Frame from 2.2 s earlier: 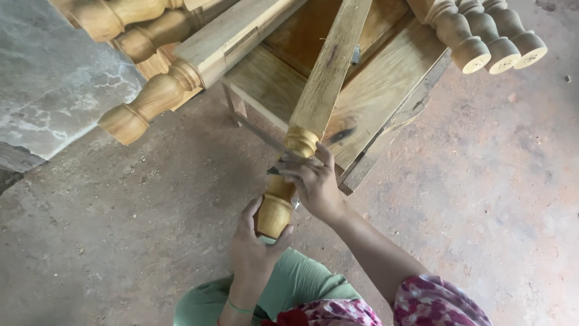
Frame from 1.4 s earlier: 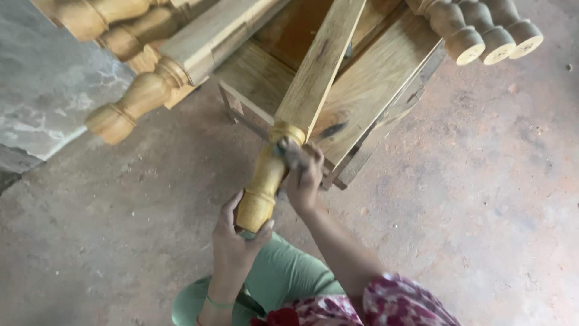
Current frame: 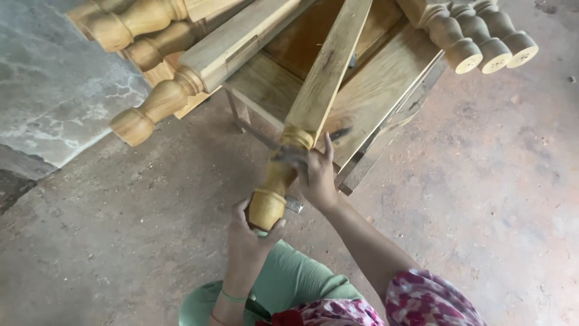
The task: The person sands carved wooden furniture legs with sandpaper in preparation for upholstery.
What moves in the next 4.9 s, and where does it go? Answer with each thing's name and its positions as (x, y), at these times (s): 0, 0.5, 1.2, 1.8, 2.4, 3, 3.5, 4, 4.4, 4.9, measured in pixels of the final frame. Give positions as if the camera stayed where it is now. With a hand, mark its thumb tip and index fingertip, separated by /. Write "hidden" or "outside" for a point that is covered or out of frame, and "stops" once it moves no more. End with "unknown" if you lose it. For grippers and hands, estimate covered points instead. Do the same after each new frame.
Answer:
carved wooden furniture leg: (313, 105) (316, 98) (317, 98) (313, 99) (330, 102) (327, 105) (324, 108) (322, 109) stops
folded gray sandpaper: (286, 156) (293, 144) (315, 205) (340, 198) (336, 175) (313, 171) (318, 171) (321, 164) (318, 160) (302, 157)
left hand: (284, 220)/(251, 195) (281, 214)/(248, 189) (294, 162)/(290, 137) (247, 197)/(264, 184) (292, 219)/(271, 179) (291, 223)/(272, 180) stops
right hand: (298, 155)/(292, 154) (301, 150)/(292, 144) (322, 207)/(321, 203) (343, 203)/(342, 194) (341, 187)/(340, 179) (311, 176)/(319, 178) (319, 171)/(316, 169) (322, 165)/(322, 162) (317, 162)/(313, 156) (302, 163)/(296, 155)

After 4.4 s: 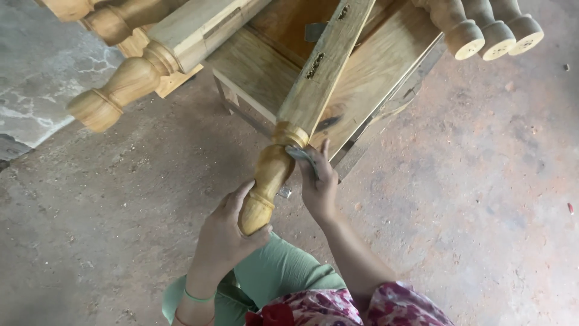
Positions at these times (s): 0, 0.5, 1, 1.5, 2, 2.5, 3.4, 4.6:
carved wooden furniture leg: (304, 101) (300, 99) (299, 99) (304, 97) (301, 100) (296, 105) (293, 107) (298, 101)
folded gray sandpaper: (300, 156) (282, 153) (274, 193) (277, 159) (272, 142) (268, 150) (259, 177) (274, 140)
left hand: (269, 228)/(250, 179) (266, 227)/(248, 178) (266, 224)/(248, 177) (267, 225)/(238, 173) (266, 225)/(225, 169) (265, 230)/(217, 170) (265, 230)/(215, 167) (264, 228)/(220, 169)
right hand: (299, 158)/(295, 152) (283, 160)/(276, 151) (279, 186)/(269, 182) (291, 161)/(280, 160) (282, 139)/(268, 140) (282, 146)/(265, 145) (271, 185)/(270, 157) (289, 146)/(277, 148)

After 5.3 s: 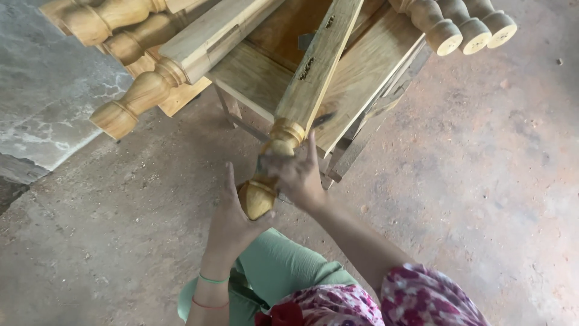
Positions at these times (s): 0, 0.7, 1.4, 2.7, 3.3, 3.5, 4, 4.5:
carved wooden furniture leg: (300, 99) (308, 91) (306, 90) (311, 89) (314, 92) (309, 96) (303, 98) (304, 93)
folded gray sandpaper: (266, 165) (272, 172) (270, 137) (284, 154) (285, 190) (301, 197) (313, 204) (317, 202)
left hand: (273, 213)/(226, 161) (273, 212)/(238, 163) (274, 211)/(252, 168) (277, 213)/(236, 160) (274, 211)/(245, 163) (285, 193)/(275, 160) (291, 156)/(273, 143) (275, 131)/(263, 155)
right hand: (273, 158)/(263, 157) (289, 173)/(280, 174) (271, 145)/(264, 130) (296, 160)/(281, 155) (291, 195)/(286, 190) (307, 203)/(302, 195) (316, 212)/(315, 204) (318, 207)/(318, 200)

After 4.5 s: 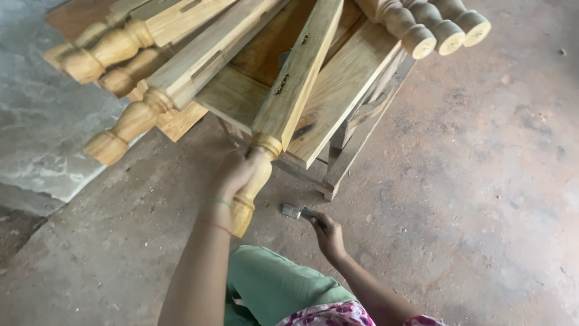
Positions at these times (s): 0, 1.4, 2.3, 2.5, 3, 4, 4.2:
carved wooden furniture leg: (280, 112) (283, 116) (274, 114) stops
folded gray sandpaper: (311, 216) (298, 194) (231, 196) (238, 196) (239, 199) (254, 200) (300, 181)
right hand: (313, 220)/(313, 213) (307, 197)/(300, 193) (237, 200)/(232, 187) (244, 205)/(236, 195) (245, 202)/(233, 192) (265, 205)/(256, 196) (305, 188)/(302, 172)

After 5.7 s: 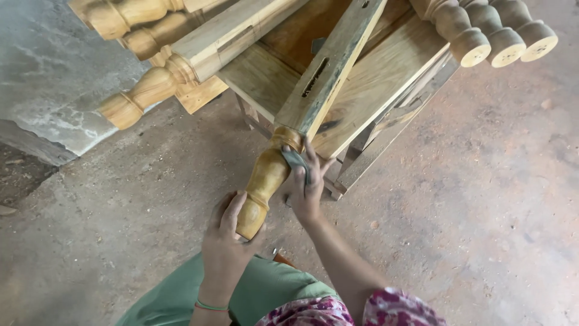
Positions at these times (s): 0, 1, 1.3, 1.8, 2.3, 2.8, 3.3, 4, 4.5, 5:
folded gray sandpaper: (296, 161) (297, 162) (287, 159) (278, 169) (261, 177) (261, 187) (265, 190) (264, 177) (276, 173) (277, 161)
left hand: (262, 223)/(242, 192) (264, 214)/(236, 193) (265, 213)/(237, 192) (266, 215)/(239, 192) (267, 215)/(235, 188) (269, 218)/(223, 173) stops
right hand: (300, 165)/(293, 152) (294, 162)/(301, 160) (289, 162)/(286, 153) (280, 176)/(278, 158) (263, 173)/(257, 167) (266, 185)/(260, 182) (271, 184)/(262, 182) (264, 179)/(261, 177) (279, 173)/(271, 168) (282, 163)/(274, 158)

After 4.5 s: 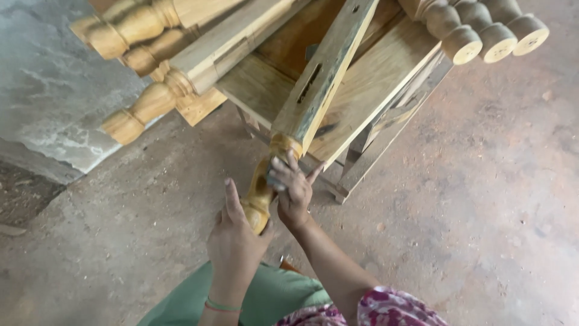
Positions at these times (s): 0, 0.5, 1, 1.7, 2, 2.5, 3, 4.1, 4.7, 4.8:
folded gray sandpaper: (275, 179) (276, 168) (260, 170) (257, 204) (257, 172) (250, 181) (274, 178) (278, 177) (260, 208) (259, 199)
right hand: (278, 179)/(270, 174) (281, 169)/(273, 165) (263, 172)/(258, 165) (262, 203)/(255, 193) (270, 175)/(254, 165) (259, 181)/(247, 174) (277, 176)/(266, 171) (283, 178)/(273, 169) (264, 204)/(258, 199) (264, 194)/(257, 190)

